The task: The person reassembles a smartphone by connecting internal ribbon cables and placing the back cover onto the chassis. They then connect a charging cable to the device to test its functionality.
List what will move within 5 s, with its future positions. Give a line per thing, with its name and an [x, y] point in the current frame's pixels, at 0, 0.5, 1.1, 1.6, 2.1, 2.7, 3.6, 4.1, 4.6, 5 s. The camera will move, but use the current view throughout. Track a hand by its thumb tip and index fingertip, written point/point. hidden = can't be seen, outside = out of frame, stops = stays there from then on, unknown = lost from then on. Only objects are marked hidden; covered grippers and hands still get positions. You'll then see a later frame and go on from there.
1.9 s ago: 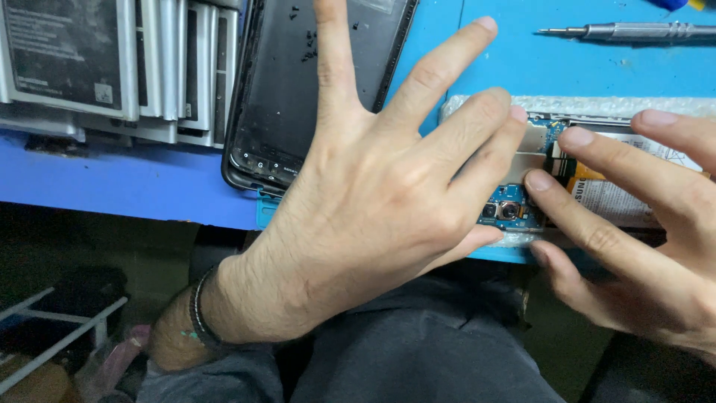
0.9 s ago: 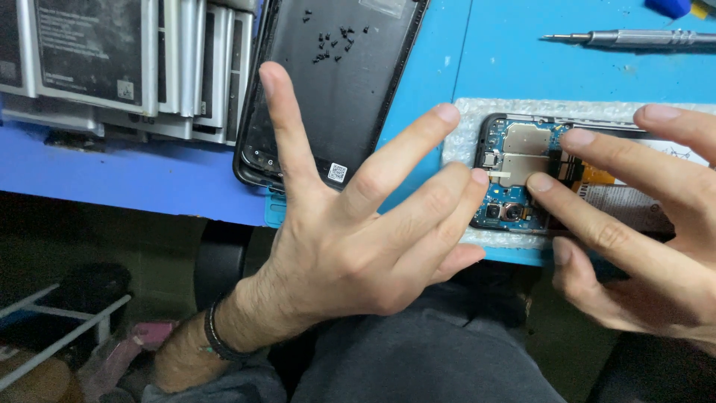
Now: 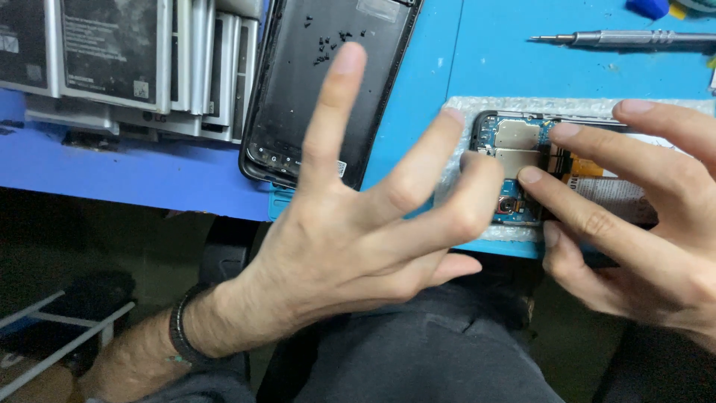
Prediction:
left hand: [497, 254]/[482, 158] [501, 205]/[482, 148] [519, 137]/[495, 163] [522, 168]/[492, 146] [527, 137]/[483, 130] [553, 154]/[514, 148] [526, 142]/[509, 145] [552, 149]/[539, 155] [505, 139]/[503, 150] [500, 145]/[503, 160]
right hand: [564, 213]/[530, 177] [559, 217]/[531, 173] [553, 221]/[538, 174] [553, 222]/[530, 173] [550, 221]/[526, 175] [555, 216]/[532, 177] stops

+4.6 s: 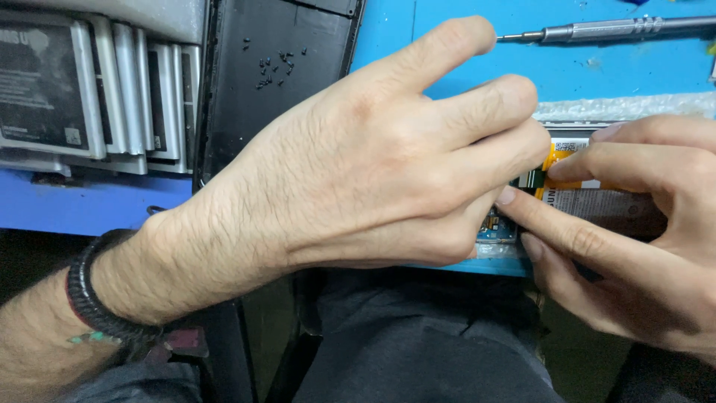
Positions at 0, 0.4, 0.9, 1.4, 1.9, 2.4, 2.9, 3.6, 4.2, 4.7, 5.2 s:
wide orange ribbon cable: [565, 181] [559, 172] [557, 171] stops
left hand: [455, 154]/[458, 164] [451, 160]/[458, 175] [496, 148]/[500, 167] [450, 167]/[453, 195] [463, 144]/[461, 172] [482, 143]/[475, 167] [505, 113]/[493, 142] [530, 89]/[505, 119] [493, 96]/[473, 123] [447, 188]/[459, 156] [479, 253]/[457, 139]
right hand: [539, 225]/[502, 191] [535, 222]/[502, 192] [535, 217]/[505, 197] [533, 224]/[494, 189] [534, 218]/[490, 189] [533, 222]/[495, 192] [533, 223]/[496, 190] [535, 226]/[496, 192] [532, 223]/[496, 191] [572, 226]/[532, 196] [641, 207]/[630, 158]

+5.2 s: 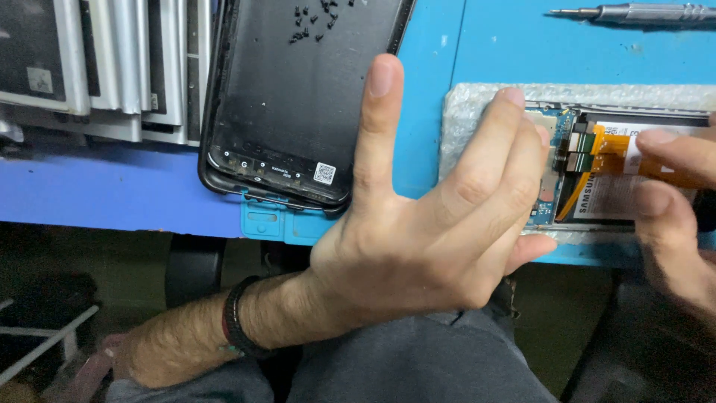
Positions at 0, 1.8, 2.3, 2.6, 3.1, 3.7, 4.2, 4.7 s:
wide orange ribbon cable: [613, 154] [613, 154] [609, 158] [596, 159] [614, 151] [690, 148] [693, 146] [690, 159]
narrow orange ribbon cable: [574, 195] [574, 195] [596, 193] [601, 186] [588, 185] [614, 188] [622, 187] [625, 194]
left hand: [571, 242]/[528, 122] [566, 222]/[541, 132] [573, 232]/[547, 134] [560, 211]/[543, 146] [569, 191]/[542, 138] [659, 228]/[607, 116] [698, 226]/[613, 110] [581, 225]/[599, 113]
right hand: [655, 199]/[639, 153] [588, 212]/[633, 189] [591, 209]/[618, 153] [635, 151]/[607, 117] [611, 190]/[587, 164] [605, 195]/[580, 181] [616, 198]/[582, 187] [650, 190]/[582, 183]

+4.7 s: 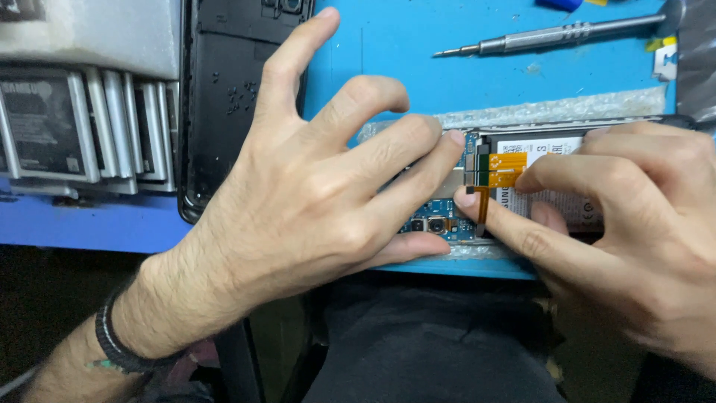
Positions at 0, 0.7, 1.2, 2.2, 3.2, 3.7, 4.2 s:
left hand: [472, 234]/[440, 133] [476, 224]/[433, 138] [456, 235]/[420, 142] [455, 251]/[427, 138] [451, 251]/[443, 135] [458, 252]/[427, 135] [448, 260]/[421, 135]
right hand: [538, 197]/[466, 194] [541, 186]/[466, 194] [525, 209]/[473, 194] [519, 213]/[473, 199] [535, 193]/[464, 197] [523, 218]/[465, 196] [534, 194]/[463, 197]

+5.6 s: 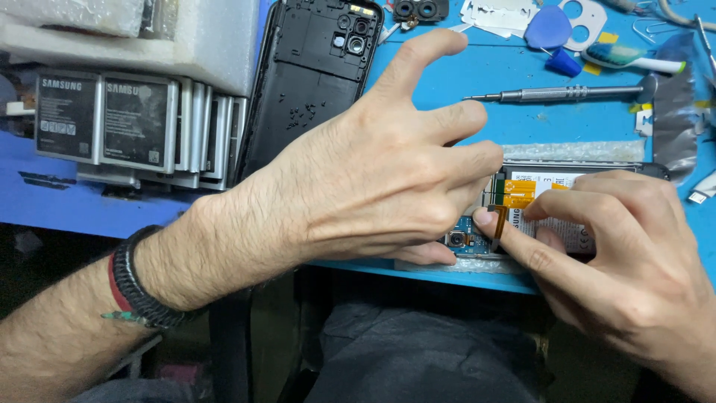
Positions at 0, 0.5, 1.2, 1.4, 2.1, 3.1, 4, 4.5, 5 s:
wide orange ribbon cable: [519, 194] [524, 195] [518, 189] [514, 187] [520, 193] [530, 196] [530, 193] [558, 193] [535, 217]
narrow orange ribbon cable: [500, 223] [505, 224] [497, 220] [494, 217] [485, 218] [482, 215] [482, 213] [498, 215] [477, 203]
left hand: [446, 268]/[444, 176] [448, 266]/[458, 173] [443, 259]/[452, 171] [450, 253]/[470, 157] [477, 237]/[444, 221] [470, 233]/[438, 222] [476, 238]/[440, 228] stops
right hand: [520, 239]/[486, 219] [534, 251]/[489, 216] [531, 246]/[482, 213] [524, 239]/[481, 210] [558, 208]/[545, 168] [508, 212]/[506, 166] [496, 195]/[490, 174] [547, 224]/[545, 137] [509, 266]/[483, 226]

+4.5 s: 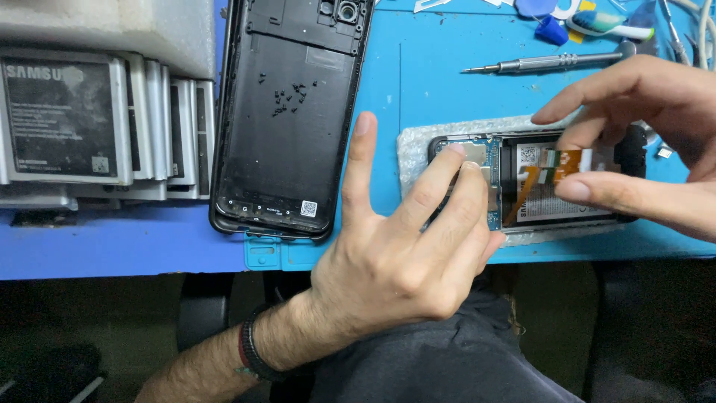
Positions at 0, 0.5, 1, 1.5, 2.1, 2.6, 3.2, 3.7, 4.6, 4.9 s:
wide orange ribbon cable: [573, 162] [562, 187] [550, 216] [552, 214] [555, 180] [512, 166] stops
narrow orange ribbon cable: [525, 190] [517, 179] [505, 176] [502, 171] [500, 163] [498, 158] [497, 161] stops
left hand: [510, 215]/[473, 201] [509, 212]/[473, 206] [507, 214]/[477, 202] [488, 212]/[492, 193] [499, 209]/[494, 204] [496, 221]/[498, 192] [505, 208]/[482, 209] [491, 219]/[496, 193] [498, 221]/[500, 200] [499, 215]/[500, 198]
right hand: [559, 193]/[548, 108] [537, 240]/[508, 203] [526, 217]/[494, 175] [536, 218]/[505, 184] [533, 242]/[511, 187] [579, 257]/[506, 157] [562, 246]/[504, 153] [598, 169]/[504, 151] [548, 190]/[500, 144] [553, 203]/[552, 143]

